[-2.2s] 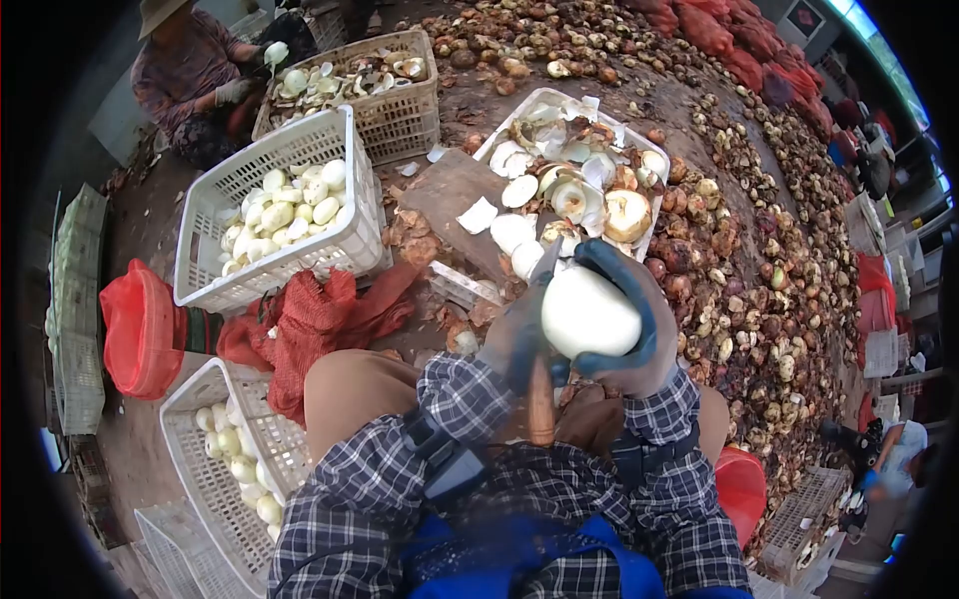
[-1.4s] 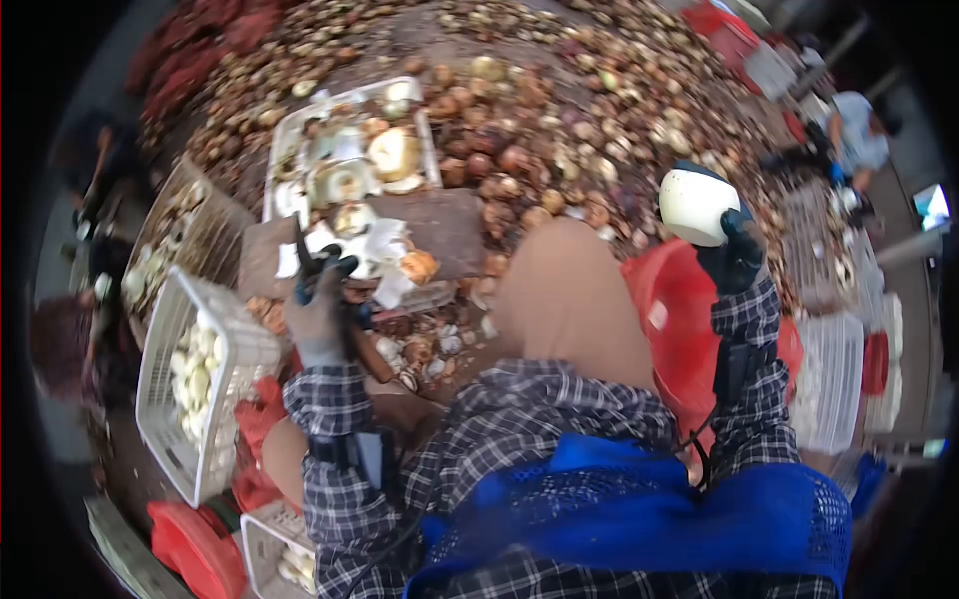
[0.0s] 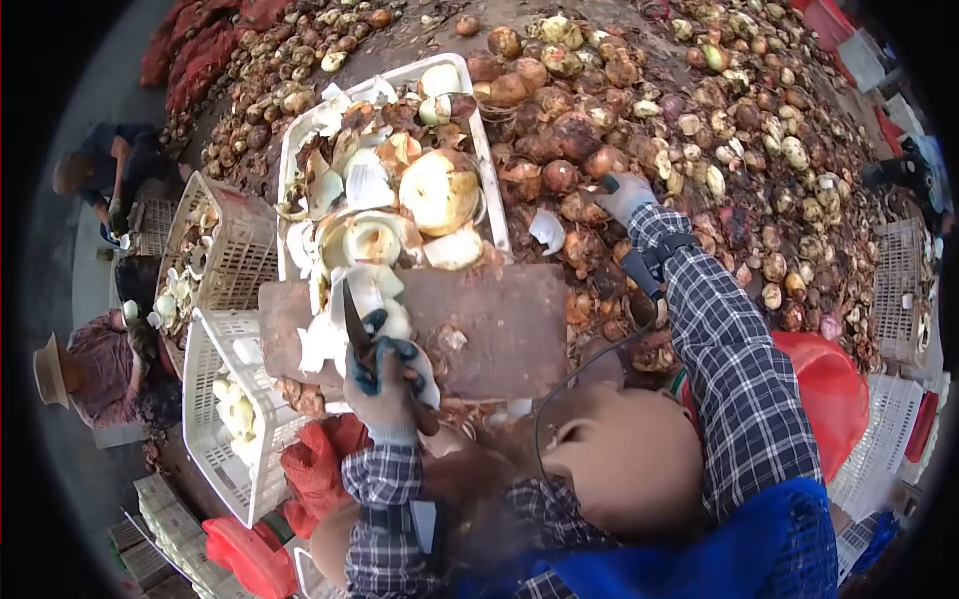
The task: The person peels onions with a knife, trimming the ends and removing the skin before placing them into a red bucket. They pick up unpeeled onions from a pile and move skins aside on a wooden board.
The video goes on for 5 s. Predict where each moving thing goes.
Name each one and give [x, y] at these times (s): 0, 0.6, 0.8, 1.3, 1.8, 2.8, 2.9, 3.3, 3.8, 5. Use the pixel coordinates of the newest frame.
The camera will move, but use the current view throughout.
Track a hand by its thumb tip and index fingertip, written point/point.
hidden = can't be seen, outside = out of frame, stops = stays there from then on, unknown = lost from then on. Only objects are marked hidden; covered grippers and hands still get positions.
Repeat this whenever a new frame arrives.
wooden-handled knife: [367, 356] [367, 356] [370, 349] [426, 377] [400, 420] [452, 389] [430, 395] [434, 375] [406, 368] [439, 368]
small reddish onion: [562, 177] [569, 172] [532, 147] [461, 345] [468, 334] [451, 347] [444, 353] [445, 343] [440, 354] [453, 323]
left hand: [388, 351]/[376, 328] [393, 355]/[377, 330] [392, 351]/[376, 327] [447, 370]/[443, 358] [409, 425]/[392, 405] [457, 395]/[444, 378] [442, 405]/[443, 385] [444, 383]/[443, 366] [418, 376]/[406, 368] [463, 394]/[436, 379]
right hand: [592, 200]/[608, 179] [565, 176]/[563, 160] [557, 141]/[524, 114] [472, 376]/[429, 327] [477, 369]/[450, 302] [485, 373]/[435, 313] [481, 372]/[430, 317] [482, 363]/[434, 304] [465, 367]/[409, 325] [467, 355]/[439, 280]

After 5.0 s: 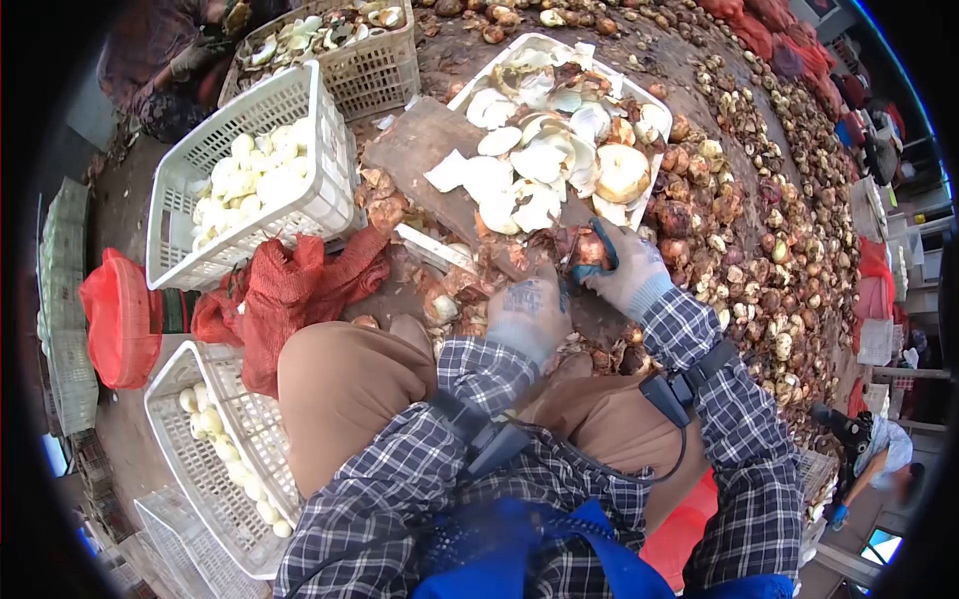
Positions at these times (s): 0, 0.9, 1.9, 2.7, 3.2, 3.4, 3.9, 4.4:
wooden-handled knife: [556, 270] [545, 278] [553, 271] [564, 264] [553, 306] [555, 316] [552, 190] [573, 270]
small reddish onion: [587, 250] [583, 265] [587, 248] [589, 245] [596, 239] [647, 212] [640, 226] [669, 212]
left hand: [561, 299]/[539, 276] [533, 320]/[520, 304] [558, 303]/[537, 280] [564, 289]/[548, 285] [549, 322]/[531, 306] [541, 299]/[527, 291] [582, 227]/[571, 196] [577, 289]/[574, 249]
right hand: [585, 276]/[605, 218] [589, 291]/[582, 225] [589, 275]/[604, 221] [583, 273]/[602, 230] [592, 257]/[611, 220] [673, 211]/[648, 185] [631, 266]/[639, 171] [672, 235]/[673, 184]

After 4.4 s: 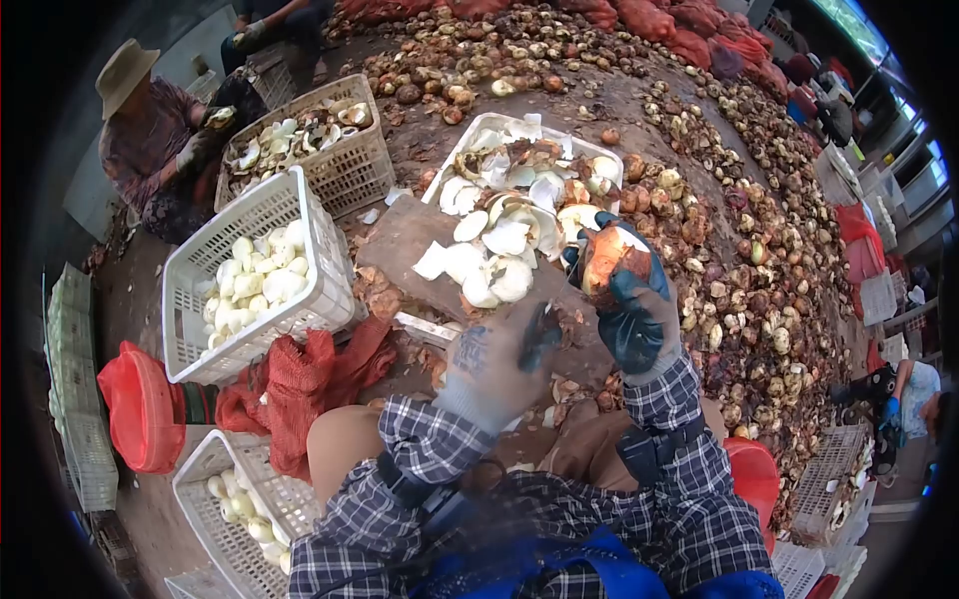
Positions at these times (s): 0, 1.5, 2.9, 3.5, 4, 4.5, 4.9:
wooden-handled knife: [539, 329] [561, 353] [555, 335] [545, 306] [545, 317] [538, 313] [521, 310]
small reddish onion: [613, 262] [640, 251] [612, 251] [606, 262] [599, 259] [593, 260] [568, 267]
left hand: [545, 344]/[538, 312] [562, 382]/[557, 331] [547, 366]/[542, 321] [534, 354]/[528, 288] [524, 353]/[525, 296] [526, 342]/[520, 297] [523, 352]/[503, 291]
right hand: [616, 281]/[614, 236] [681, 263]/[647, 209] [644, 265]/[624, 218] [624, 277]/[618, 238] [606, 267]/[607, 230] [568, 286]/[603, 229] [539, 289]/[576, 232]

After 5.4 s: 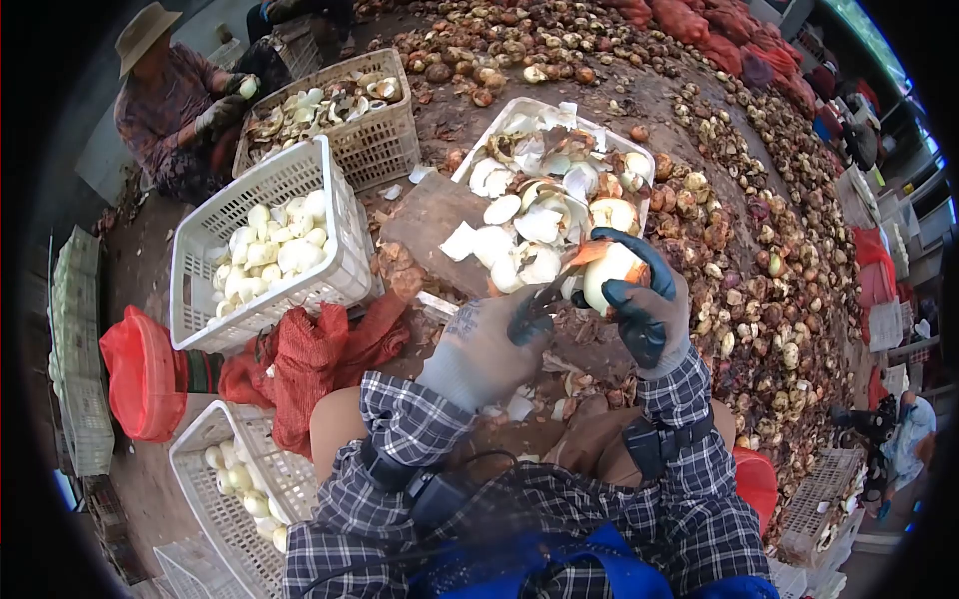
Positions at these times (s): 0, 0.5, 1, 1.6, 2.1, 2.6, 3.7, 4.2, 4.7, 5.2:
wooden-handled knife: [536, 304] [484, 271] [479, 266] [520, 263] [563, 284] [514, 266] [570, 270] [568, 268] [512, 239] [537, 302]
small reddish onion: [614, 279] [616, 275] [584, 297] [617, 290] [611, 277] [589, 272] [605, 273] [595, 279] [641, 277] [757, 511]
left hand: [539, 332]/[540, 302] [518, 293]/[515, 276] [517, 254]/[510, 241] [548, 270]/[528, 233] [578, 305]/[569, 249] [554, 272]/[535, 257] [591, 304]/[560, 238] [558, 302]/[556, 254] [521, 255]/[503, 236] [552, 311]/[548, 313]
right hand: [613, 289]/[605, 238] [644, 270]/[603, 245] [599, 290]/[571, 254] [641, 283]/[600, 247] [608, 295]/[609, 247] [596, 276]/[604, 245] [623, 279]/[609, 247] [596, 299]/[595, 250] [682, 272]/[633, 237] [761, 508]/[767, 495]

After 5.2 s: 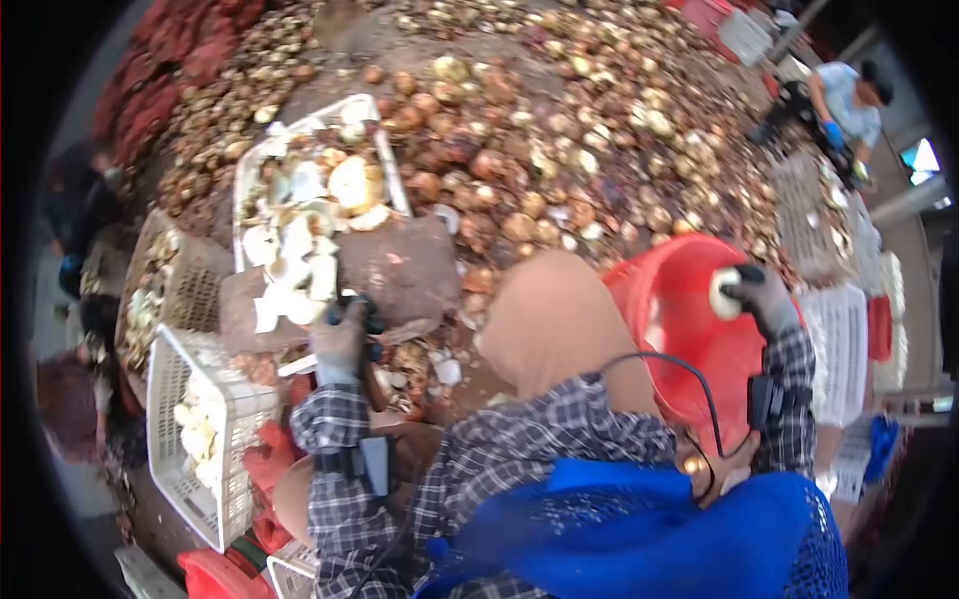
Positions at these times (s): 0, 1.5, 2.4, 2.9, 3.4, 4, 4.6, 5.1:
wooden-handled knife: [339, 307] [336, 298] [336, 298] [345, 298] [355, 324] [379, 277] stops
large yellow-brown onion: hidden [487, 245] [474, 225] [396, 194] [392, 243] [398, 235] [408, 234] [391, 242]
left hand: [354, 301]/[357, 304] [354, 293]/[359, 298] [357, 291]/[360, 295] [359, 297]/[349, 291] [360, 322]/[357, 321] [399, 293]/[376, 293] [406, 300]/[371, 292] [393, 295]/[375, 291]
right hand: [727, 290]/[727, 269] [483, 243]/[488, 236] [468, 206]/[456, 206] [406, 184]/[396, 177] [374, 210]/[378, 201] [386, 201]/[392, 196] [395, 212]/[400, 200] [378, 214]/[384, 204]

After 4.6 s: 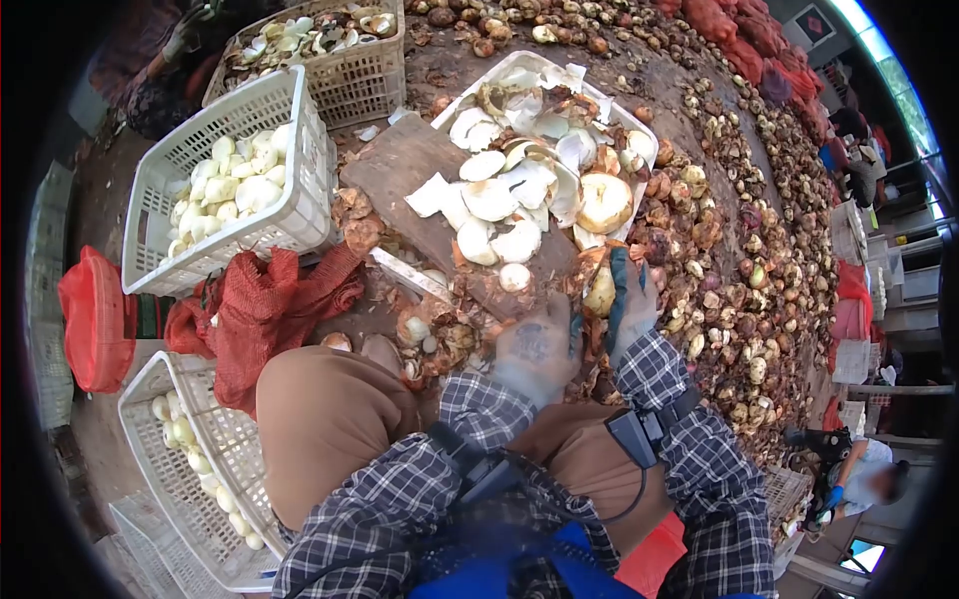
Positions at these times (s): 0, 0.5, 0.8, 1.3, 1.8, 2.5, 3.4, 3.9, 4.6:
wooden-handled knife: [574, 307] [569, 305] [568, 306] [537, 318] [506, 284] [534, 310] [514, 293] [513, 288] [537, 283]
large yellow-brown onion: [598, 285] [593, 282] [595, 279] [580, 303] [610, 286] [577, 284] [554, 295] [561, 296] [574, 275]
left hand: [570, 344]/[552, 306] [565, 328]/[549, 304] [561, 330]/[544, 313] [534, 336]/[516, 323] [518, 302]/[504, 295] [544, 328]/[525, 313] [533, 310]/[506, 288] [533, 312]/[523, 307] [545, 307]/[516, 286]
right hand: [615, 264]/[615, 252] [616, 259]/[614, 249] [620, 254]/[624, 250] [616, 276]/[592, 275] [633, 257]/[622, 244] [603, 266]/[591, 249] [575, 282]/[572, 253] [586, 281]/[582, 258] [580, 245]/[581, 231]

